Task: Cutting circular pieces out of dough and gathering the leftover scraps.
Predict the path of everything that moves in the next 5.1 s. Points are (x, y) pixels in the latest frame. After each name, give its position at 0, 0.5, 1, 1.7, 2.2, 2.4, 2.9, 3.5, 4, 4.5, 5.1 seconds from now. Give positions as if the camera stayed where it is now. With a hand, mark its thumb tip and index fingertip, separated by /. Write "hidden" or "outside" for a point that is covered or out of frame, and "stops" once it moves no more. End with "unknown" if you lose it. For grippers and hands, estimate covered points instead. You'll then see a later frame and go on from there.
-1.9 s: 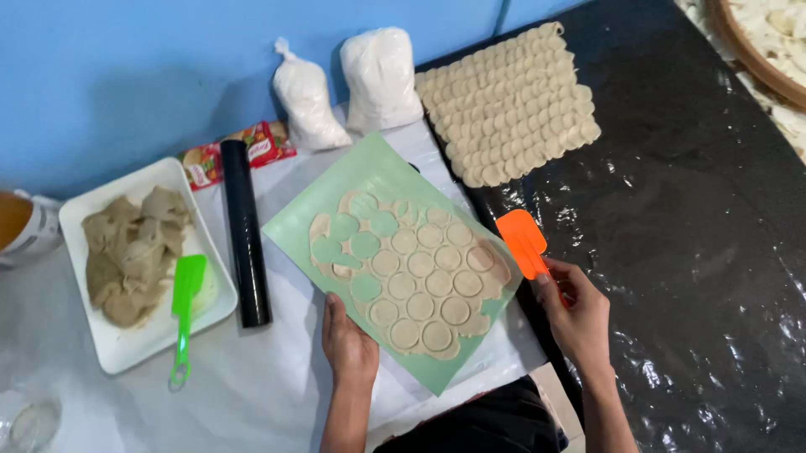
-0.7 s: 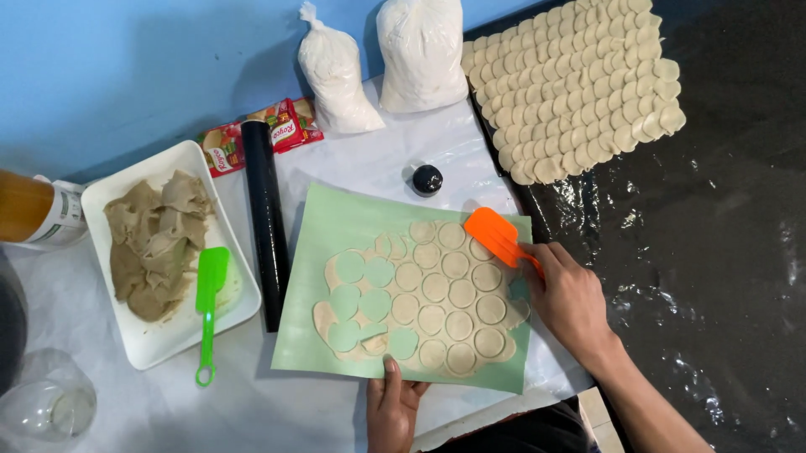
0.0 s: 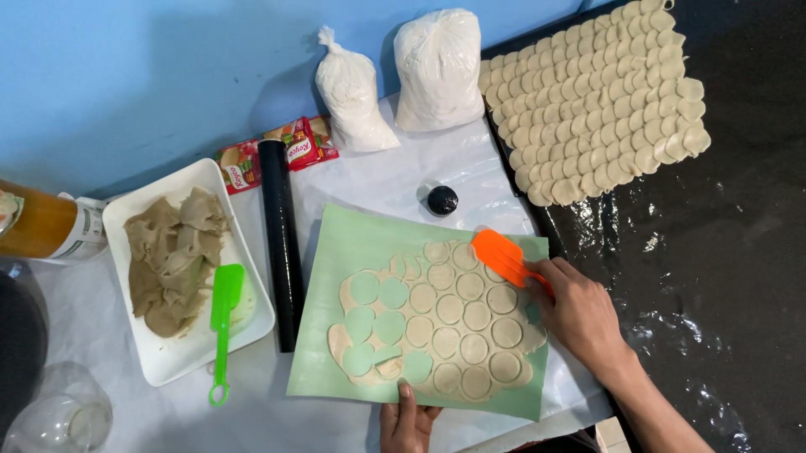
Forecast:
orange spatula: (505, 260) (498, 260) (571, 233) (589, 227) (601, 231) (561, 263) (547, 263) (542, 258) (540, 259) (564, 246) (607, 226)
round dough piece: (465, 255) (462, 252) (539, 206) (552, 202) (545, 203) stops
round dough piece: (494, 271) (498, 266) (502, 260) (505, 262) (504, 261) (505, 260) (503, 257) (500, 251) (500, 252) (524, 232) (568, 200)
round dough piece: (501, 298) (502, 296) (506, 292) (508, 294) (508, 292) (511, 291) (509, 287) stops
left hand: (404, 386)/(397, 358) (404, 385)/(398, 356) (408, 377)/(401, 356) (409, 375)/(403, 358) (423, 389)/(403, 355) (449, 403)/(428, 359) (452, 403)/(435, 365) (454, 400)/(437, 363) (451, 400)/(432, 361) stops
right hand: (533, 287)/(531, 269) (524, 278)/(525, 267) (590, 258)/(590, 251) (604, 253)/(612, 242) (618, 267)/(624, 242) (584, 295)/(587, 273) (570, 293)/(573, 272) (563, 284)/(564, 264) (563, 279)/(564, 263) (586, 269)/(583, 260) (619, 249)/(625, 238)

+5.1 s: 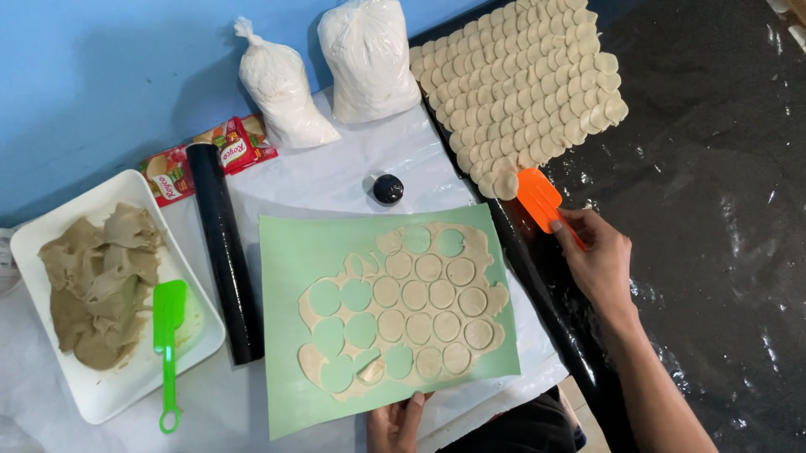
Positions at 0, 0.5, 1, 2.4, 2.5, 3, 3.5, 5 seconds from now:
orange spatula: (544, 204) (548, 205) (450, 259) (447, 271) (447, 270) (510, 225) (543, 201) (500, 217)
green mat with cut dough sheet: (388, 315) (369, 310) (375, 304) (373, 306) (373, 305) (375, 305) (374, 306) (366, 292)
round dough piece: (428, 268) (413, 263) (413, 265) (410, 265) (409, 264) (472, 210) (510, 183) hidden
round dough piece: (399, 266) (384, 261) (384, 262) (380, 264) (381, 263) (383, 263) (382, 264) (368, 255)
round dough piece: (461, 271) (444, 265) (441, 272) hidden hidden (444, 267) (444, 267) (429, 258)
round dough piece: (387, 292) (371, 287) (372, 288) (370, 290) (370, 290) (371, 288) (369, 290) (357, 280)
left hand: (416, 396)/(391, 359) (405, 391)/(388, 359) stops
right hand: (556, 224)/(561, 214) (564, 237)/(568, 215) (475, 285)/(477, 268) (472, 288)/(473, 272) (471, 286)/(472, 276) (527, 250)/(528, 243) (558, 222)/(562, 218) (517, 251)/(524, 238)

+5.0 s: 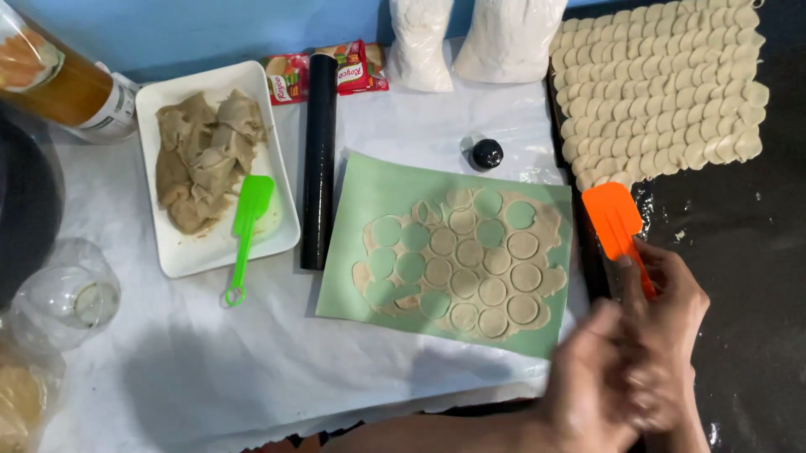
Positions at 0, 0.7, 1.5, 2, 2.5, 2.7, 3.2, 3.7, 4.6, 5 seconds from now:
orange spatula: (617, 226) (560, 242) (712, 215) (605, 216) (612, 230) (609, 231) (564, 235) (517, 247) (509, 247) (508, 244)
round dough piece: (523, 244) (527, 260) (533, 254) (520, 255) (520, 255) (520, 255) (526, 260) hidden hidden hidden
right hand: (625, 267)/(637, 256) (576, 271)/(585, 251) (670, 256)/(639, 239) (601, 255)/(594, 252) (605, 264)/(598, 260) (605, 267)/(599, 261) (570, 272)/(577, 264) (538, 283)/(542, 263) (530, 279)/(535, 259) (529, 277)/(536, 258)

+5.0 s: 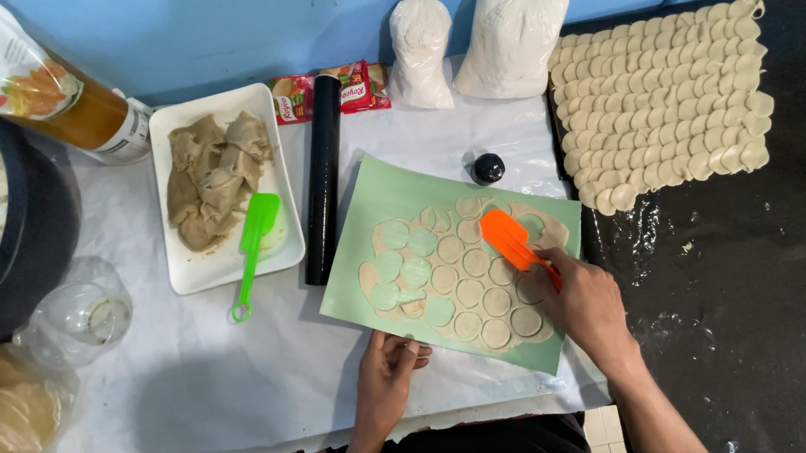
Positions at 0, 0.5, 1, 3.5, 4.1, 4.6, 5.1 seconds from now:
orange spatula: (511, 243) (507, 245) (510, 242) (691, 232) (677, 230) (562, 245) (565, 265)
green mat with cut dough sheet: (455, 263) (456, 265) (456, 265) (455, 262) (438, 269) (450, 260) (429, 257)
round dough piece: (470, 230) (469, 231) (473, 223) (640, 198) stops
round dough piece: hidden hidden hidden (530, 253) (516, 262) (528, 257) (509, 246)
round dough piece: (450, 249) (450, 249) (451, 251) (449, 246) (436, 254) (448, 248) (432, 246)
left hand: (414, 343)/(410, 322) (419, 343)/(406, 314) (421, 344)/(409, 320) outside/(574, 439) (368, 332)/(369, 331) (417, 337)/(402, 303) (409, 344)/(394, 314)
right hand: (533, 275)/(540, 256) (534, 271)/(533, 258) (539, 267)/(531, 266) (704, 276)/(714, 275) (685, 272)/(695, 258) (587, 283)/(591, 259) (590, 302)/(593, 280)

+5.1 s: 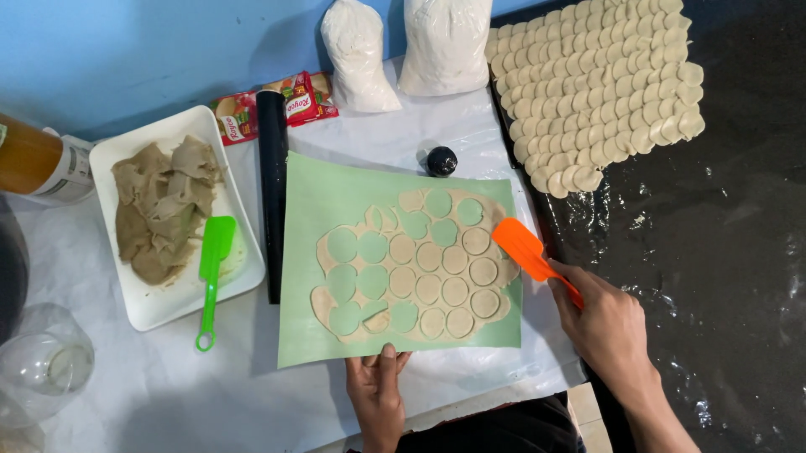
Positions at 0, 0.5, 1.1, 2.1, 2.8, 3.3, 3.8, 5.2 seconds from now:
orange spatula: (526, 253) (519, 252) (515, 253) (528, 243) (634, 202) (654, 196) (631, 217) (477, 232)
green mat with cut dough sheet: (399, 260) (402, 263) (403, 262) (402, 263) (392, 268) (393, 268) (398, 267) (424, 232)
round dough piece: (476, 240) (475, 242) (475, 242) (490, 223) (606, 172) stops
round dough piece: (402, 249) (403, 251) (403, 250) (403, 249) (398, 250) (397, 252) (405, 252) (437, 220)
left hand: (387, 350)/(369, 322) (388, 351)/(368, 324) (388, 351)/(368, 324) (388, 347)/(363, 318) (382, 344)/(346, 312) (382, 346)/(344, 312) (399, 353)/(387, 321) (357, 250)/(351, 223)
right hand: (554, 285)/(555, 264) (547, 282)/(548, 263) (542, 282)/(543, 265) (560, 271)/(547, 266) (650, 235)/(651, 226) (675, 246)/(679, 218) (644, 261)/(651, 238) (504, 265)/(503, 241)

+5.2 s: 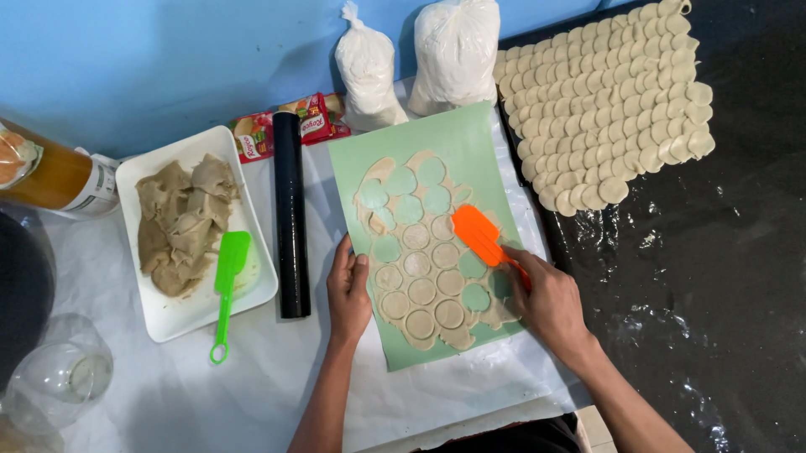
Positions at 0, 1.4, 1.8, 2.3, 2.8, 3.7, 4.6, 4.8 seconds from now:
orange spatula: (482, 239) (653, 205) (660, 200) (678, 200) (549, 244) (500, 255) (511, 233) (501, 250)
green mat with cut dough sheet: (431, 239) (455, 234) (455, 237) (456, 231) (471, 228) stops
round dough piece: (443, 228) (620, 170) (629, 170) (628, 183) stops
left hand: (364, 257)/(359, 230) (384, 245)/(387, 220) (387, 245)/(388, 219) (387, 241)/(391, 216) (396, 230)/(397, 203) stops
right hand: (509, 272)/(508, 248) (666, 241)/(663, 232) (677, 235)/(675, 226) (694, 244)/(701, 220) (581, 280)/(581, 258) (544, 301)/(530, 264) (544, 288)/(534, 251) (539, 294)/(529, 263)

